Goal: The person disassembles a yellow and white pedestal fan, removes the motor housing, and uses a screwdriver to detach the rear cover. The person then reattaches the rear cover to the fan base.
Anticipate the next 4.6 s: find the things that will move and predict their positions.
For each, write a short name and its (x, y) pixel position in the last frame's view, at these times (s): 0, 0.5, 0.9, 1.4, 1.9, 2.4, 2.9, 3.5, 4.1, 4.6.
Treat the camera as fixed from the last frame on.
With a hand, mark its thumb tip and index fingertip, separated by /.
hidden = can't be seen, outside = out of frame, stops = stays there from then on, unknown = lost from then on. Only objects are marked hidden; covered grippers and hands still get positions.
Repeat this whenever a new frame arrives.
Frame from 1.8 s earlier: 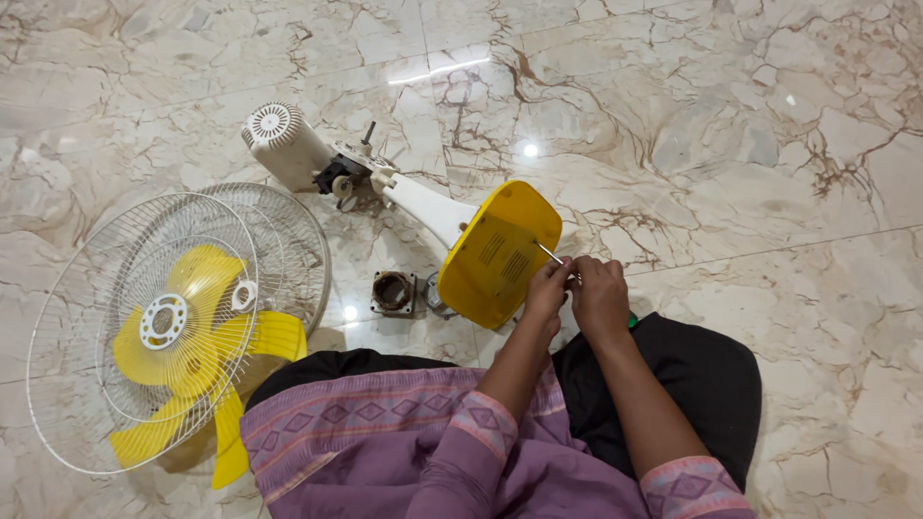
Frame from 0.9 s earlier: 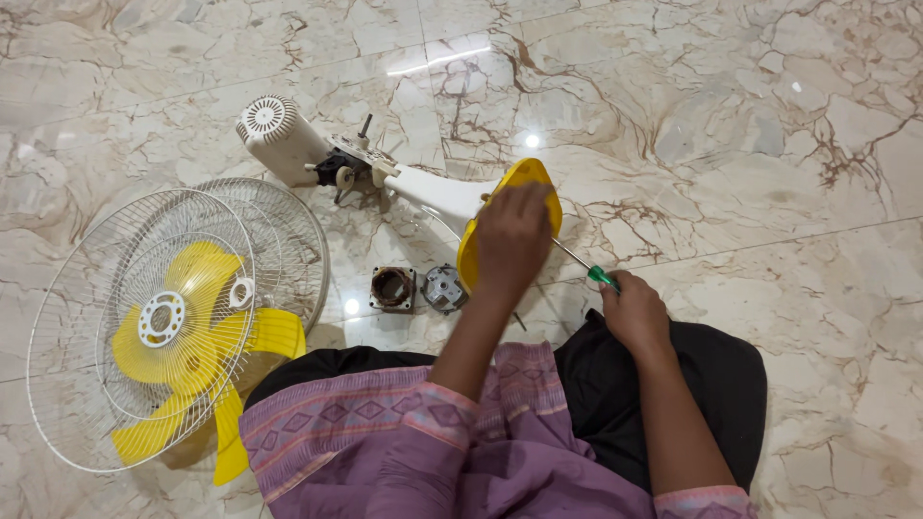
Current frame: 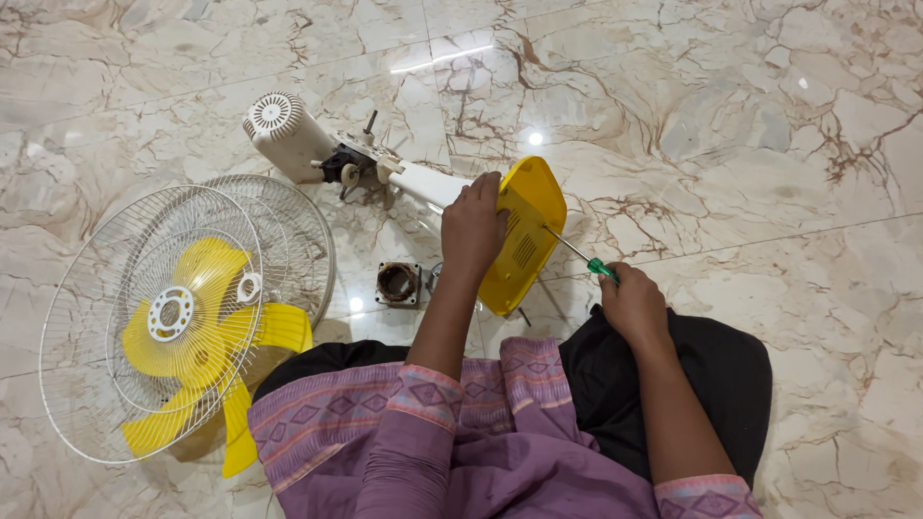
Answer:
green-handled screwdriver: (588, 262) (588, 259) (590, 260) (593, 257) (593, 258) (591, 259) (590, 262) (597, 258) (563, 221) (561, 224)
right hand: (603, 276)/(608, 269) (605, 279)/(607, 266) (605, 265)/(609, 273) (602, 267)/(613, 260) (599, 262)/(610, 267) (594, 271)/(609, 262) (595, 273)/(603, 266) (594, 272)/(606, 261) (544, 227)/(549, 226) (545, 231)/(549, 232)

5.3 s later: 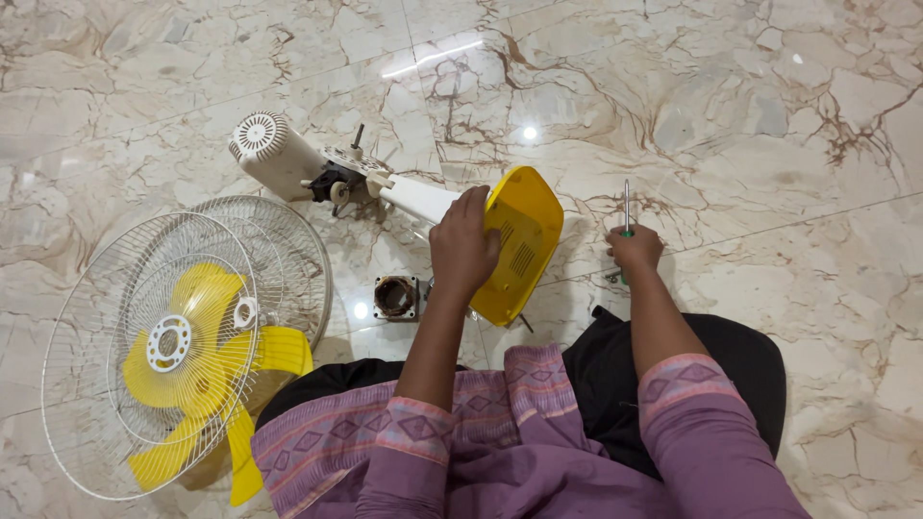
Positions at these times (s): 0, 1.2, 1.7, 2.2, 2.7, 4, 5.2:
green-handled screwdriver: (627, 222) (550, 261) (565, 304) (560, 306) (559, 307) (559, 306) (555, 295)
left hand: (495, 234)/(483, 190) (483, 237)/(471, 206) (487, 243)/(458, 210) (503, 295)/(487, 278) (499, 297)/(485, 281) (500, 298)/(490, 285) (496, 295)/(484, 278)
right hand: (607, 238)/(612, 235) (555, 287)/(557, 256) (571, 319)/(570, 299) (568, 321)/(567, 300) (567, 320)/(566, 303) (563, 318)/(564, 304) (560, 312)/(571, 296)

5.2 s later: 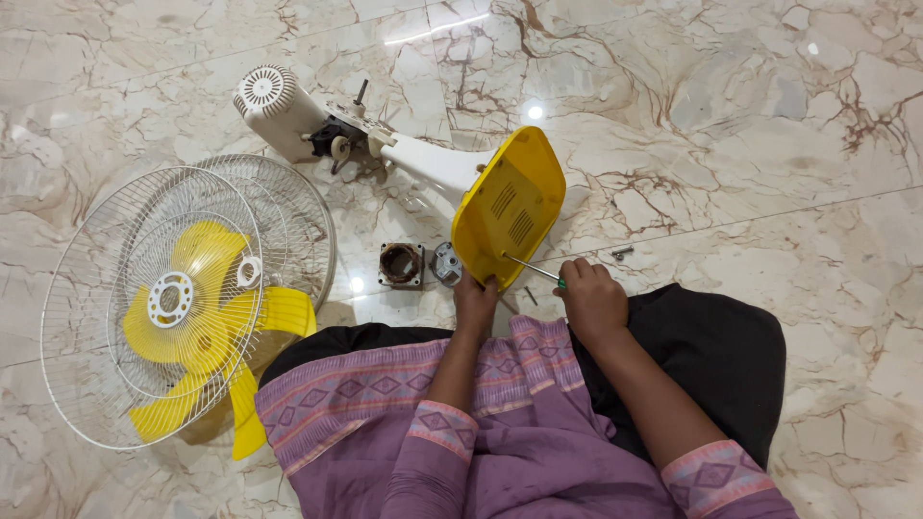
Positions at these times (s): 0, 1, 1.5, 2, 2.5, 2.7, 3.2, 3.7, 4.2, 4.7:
right hand: (557, 294)/(568, 278) (565, 272)/(563, 269) (549, 290)/(546, 276) (553, 288)/(548, 273) (557, 280)/(546, 269) (556, 273)/(543, 268) (550, 277)/(550, 275) stops

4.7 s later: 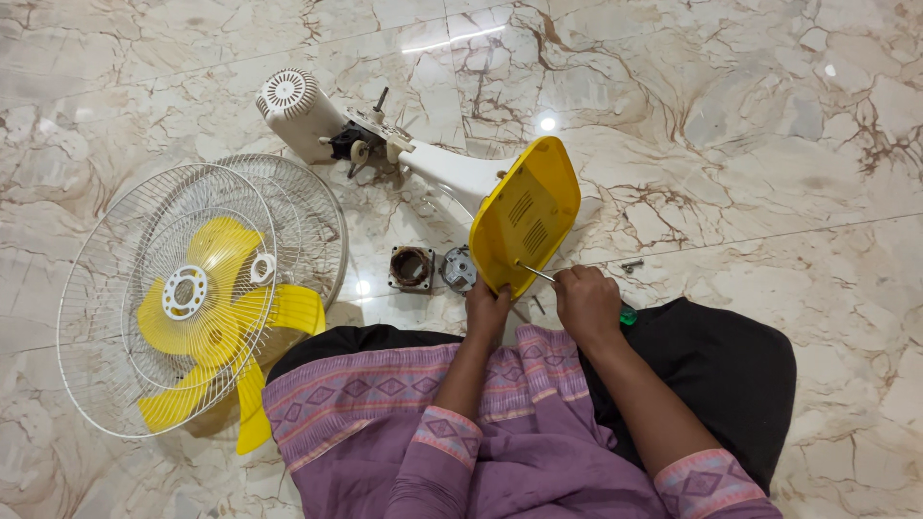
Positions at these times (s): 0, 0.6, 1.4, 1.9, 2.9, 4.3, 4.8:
left hand: (508, 285)/(497, 268) (508, 288)/(495, 269) (544, 274)/(555, 277) (544, 279)/(552, 274) stops
right hand: (556, 284)/(557, 283) (557, 283)/(558, 280) (552, 291)/(560, 279) (574, 310)/(588, 301) (562, 312)/(570, 294) stops

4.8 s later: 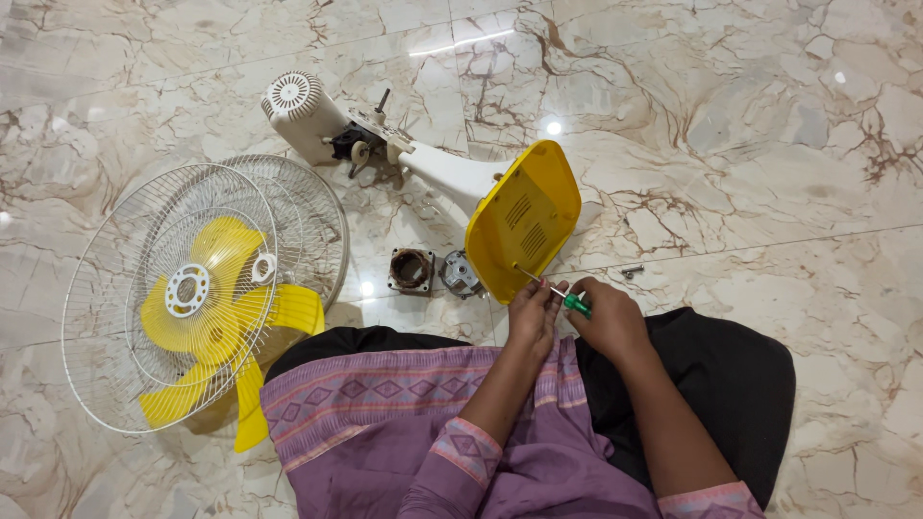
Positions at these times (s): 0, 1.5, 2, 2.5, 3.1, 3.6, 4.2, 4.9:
green-handled screwdriver: (562, 296) (563, 295) (561, 295) (567, 295) (570, 295) (571, 293) (588, 265) (577, 264)
left hand: (544, 282)/(549, 280) (545, 286)/(550, 280) (545, 288)/(551, 281) (545, 283)/(552, 282) (547, 282)/(554, 281) (548, 284)/(555, 281) (531, 287)/(531, 280) (518, 268)/(525, 267)
right hand: (566, 313)/(578, 295) (573, 311)/(580, 297) (570, 307)/(579, 301) (576, 313)/(579, 289) (584, 312)/(587, 292) (583, 312)/(593, 293) (584, 278)/(584, 279) (577, 279)/(575, 280)

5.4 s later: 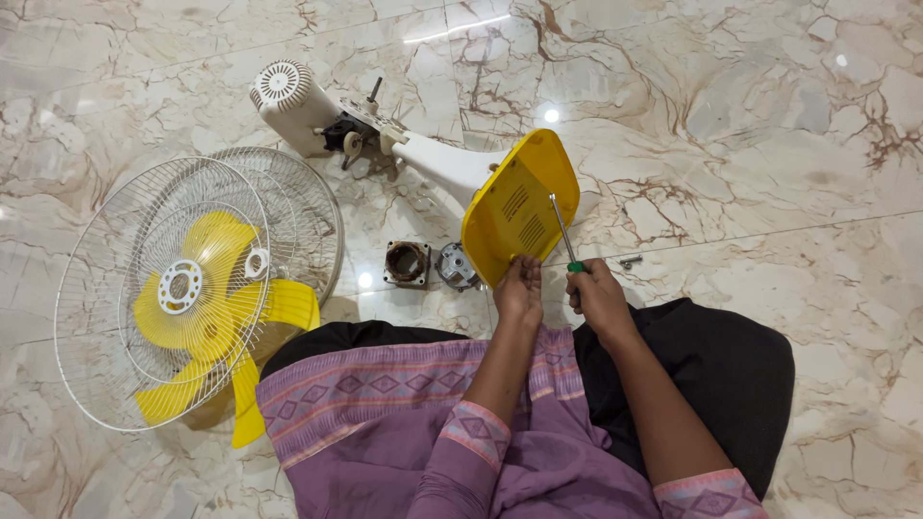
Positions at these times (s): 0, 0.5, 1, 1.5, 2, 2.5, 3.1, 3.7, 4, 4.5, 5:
green-handled screwdriver: (571, 257) (565, 288) stops
right hand: (571, 273)/(571, 272) (563, 299)/(571, 287) (561, 301)/(567, 289) (563, 298)/(570, 285) (563, 299)/(569, 285) (563, 301)/(569, 287) (564, 300)/(570, 288) stops

